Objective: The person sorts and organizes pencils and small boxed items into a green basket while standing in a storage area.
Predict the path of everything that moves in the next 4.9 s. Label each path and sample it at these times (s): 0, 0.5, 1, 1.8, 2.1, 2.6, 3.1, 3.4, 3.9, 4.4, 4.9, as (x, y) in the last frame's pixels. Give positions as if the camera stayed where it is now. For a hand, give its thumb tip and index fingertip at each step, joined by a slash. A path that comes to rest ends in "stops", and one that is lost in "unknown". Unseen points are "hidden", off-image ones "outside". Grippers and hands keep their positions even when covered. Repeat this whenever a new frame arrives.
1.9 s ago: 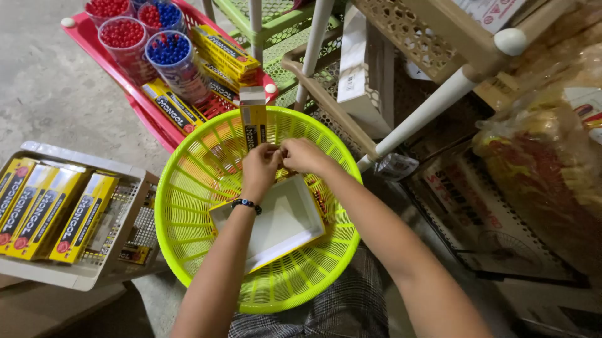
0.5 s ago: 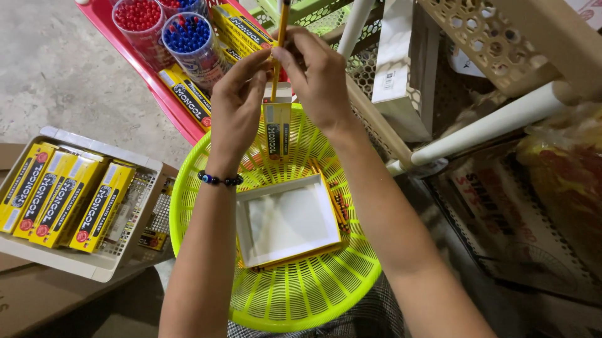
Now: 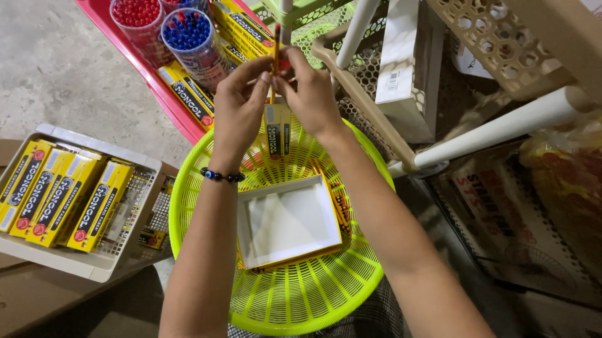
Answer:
shallow white and yellow cardboard tray: (287, 222) (287, 222) (287, 222) (287, 222) (287, 222) (295, 226) (292, 233) stops
yellow pencil: (275, 64) (265, 79) (265, 90) hidden hidden hidden hidden hidden hidden hidden hidden
yellow pencil: hidden hidden hidden hidden hidden hidden (325, 163) (325, 131) (285, 61) (273, 68) hidden
left hand: (269, 75)/(271, 57) (261, 89)/(261, 83) (260, 83)/(262, 65) (254, 115)/(260, 94) (291, 148)/(290, 146) (306, 178)/(301, 180) (333, 182)/(341, 176) (324, 142)/(324, 134) (282, 73)/(277, 65) (270, 81)/(269, 73) (268, 98)/(267, 93)
right hand: (272, 75)/(274, 57) (269, 95)/(272, 83) (271, 98)/(268, 89) (278, 98)/(274, 89) (308, 128)/(306, 122) (327, 171)/(329, 167) (321, 167)/(324, 143) (324, 133)/(319, 139) (291, 70)/(290, 59) (281, 77)/(277, 67) (278, 96)/(274, 87)

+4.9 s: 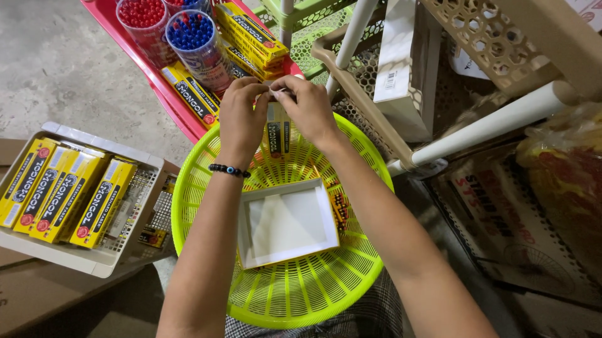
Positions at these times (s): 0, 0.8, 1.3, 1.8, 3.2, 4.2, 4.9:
shallow white and yellow cardboard tray: (286, 223) (291, 222) (287, 213) (287, 206) stops
yellow pencil: hidden hidden hidden hidden (280, 59) (282, 94) hidden
left hand: (267, 94)/(266, 89) (308, 281)/(303, 279) (299, 257)/(296, 252) (294, 252)/(291, 251) (276, 37)/(273, 29) (276, 93)/(271, 86) (277, 246)/(279, 244)
right hand: (277, 91)/(273, 84) (352, 206)/(351, 198) (341, 248)/(340, 245) (327, 265)/(320, 256) (278, 70)/(284, 60) (285, 95)/(282, 85) (329, 235)/(320, 237)

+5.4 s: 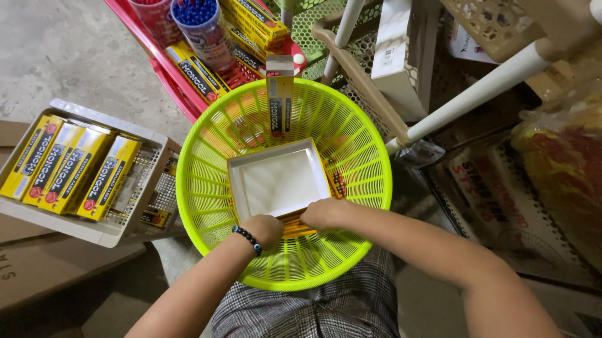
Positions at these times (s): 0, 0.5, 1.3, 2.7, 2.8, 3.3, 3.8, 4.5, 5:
yellow pencil: (292, 223) (285, 146) (276, 26) hidden hidden hidden hidden hidden hidden
yellow pencil: hidden hidden hidden hidden hidden hidden (289, 221) (283, 133) (278, 15)
left hand: (269, 239)/(270, 238) (264, 144)/(263, 138) (269, 2)/outside (274, 77)/(271, 70) (285, 106)/(275, 109) (270, 246)/(265, 242) (268, 244)/(265, 242) (258, 133)/(258, 130) outside
right hand: (324, 240)/(319, 229) (306, 152)/(304, 149) (276, 56)/(281, 46) (283, 70)/(281, 58) (290, 101)/(285, 94) (324, 225)/(320, 225) (321, 234)/(318, 227) (310, 140)/(309, 135) (280, 47)/(288, 35)

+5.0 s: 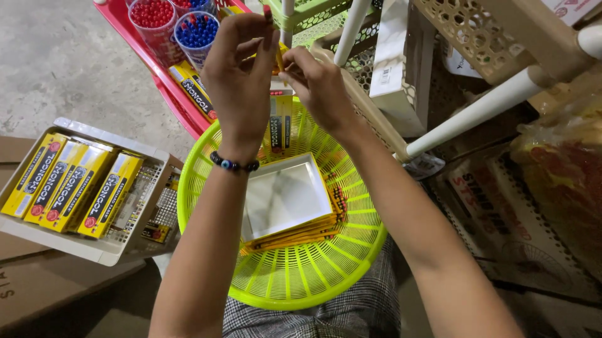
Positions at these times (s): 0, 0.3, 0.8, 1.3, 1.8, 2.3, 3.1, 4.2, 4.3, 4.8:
yellow pencil: (276, 47) (283, 47) (282, 62) (283, 82) hidden hidden hidden hidden hidden hidden
yellow pencil: hidden hidden hidden hidden hidden hidden (290, 229) (324, 85) (325, 68) (298, 44)
left hand: (273, 31)/(263, 21) (279, 31)/(274, 18) (279, 51)/(274, 42) (277, 78)/(276, 71) (278, 93)/(282, 82) (281, 114)/(279, 103) (273, 254)/(272, 246) (282, 127)/(281, 122) (288, 111)/(285, 106) (292, 72)/(290, 65)
right hand: (278, 74)/(286, 63) (284, 77)/(292, 70) (284, 74)/(286, 67) (287, 80)/(283, 72) (288, 87)/(283, 83) (295, 106)/(295, 104) (321, 235)/(311, 228) (332, 87)/(325, 75) (327, 74)/(322, 59) (299, 46)/(303, 27)

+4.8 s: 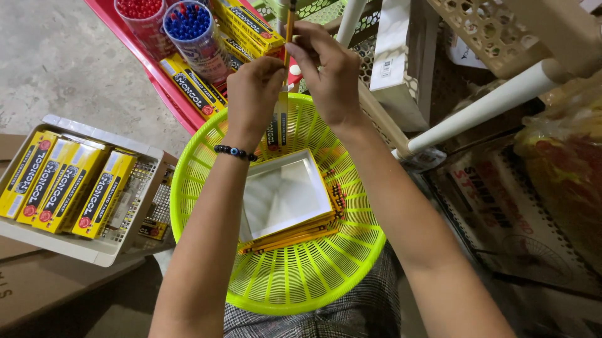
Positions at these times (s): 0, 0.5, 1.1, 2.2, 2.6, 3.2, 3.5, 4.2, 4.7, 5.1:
yellow pencil: (289, 41) (285, 52) (283, 60) hidden hidden hidden hidden hidden hidden hidden
yellow pencil: hidden hidden hidden hidden hidden (297, 228) (291, 165) (282, 44) (282, 49) (282, 50)
left hand: (283, 70)/(282, 63) (281, 71)/(282, 61) (279, 59)/(274, 31) (288, 180)/(279, 184) (274, 252)/(276, 252) (277, 245)/(274, 246) (261, 163)/(260, 157) (276, 27)/(274, 19) stops
right hand: (289, 44)/(293, 23) (289, 54)/(289, 41) (294, 57)/(290, 19) (297, 148)/(293, 143) (330, 233)/(327, 230) (325, 241)/(320, 234) (322, 176)/(318, 169) (283, 67)/(287, 50) (283, 69)/(288, 53) (282, 69)/(287, 55)

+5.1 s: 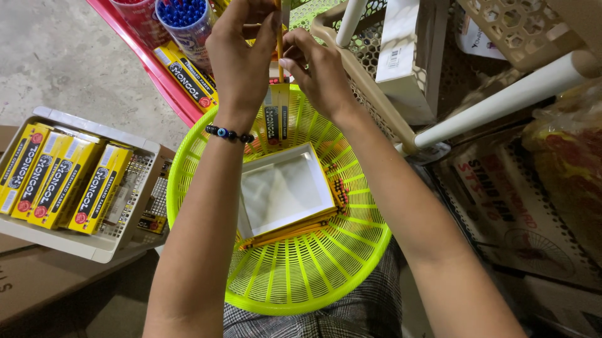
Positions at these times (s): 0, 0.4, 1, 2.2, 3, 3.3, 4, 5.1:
open yellow Mongol pencil box: (277, 112) (277, 112) (277, 112) (279, 150) (263, 135) (264, 119) (271, 103) (271, 103)
yellow pencil: (280, 39) (280, 41) (281, 53) hidden hidden hidden hidden hidden
left hand: (275, 14)/(272, 2) (274, 16)/(271, 2) (277, 60)/(273, 48) (268, 134)/(255, 126) (242, 126)/(253, 123) (247, 97)/(247, 98) (294, 226)/(285, 227) (272, 252)/(269, 247)
right hand: (280, 61)/(285, 45) (280, 61)/(284, 44) (286, 53)/(284, 13) (294, 156)/(286, 138) (283, 147)/(283, 113) (280, 129)/(283, 98) (316, 208)/(310, 205) (327, 249)/(320, 240)

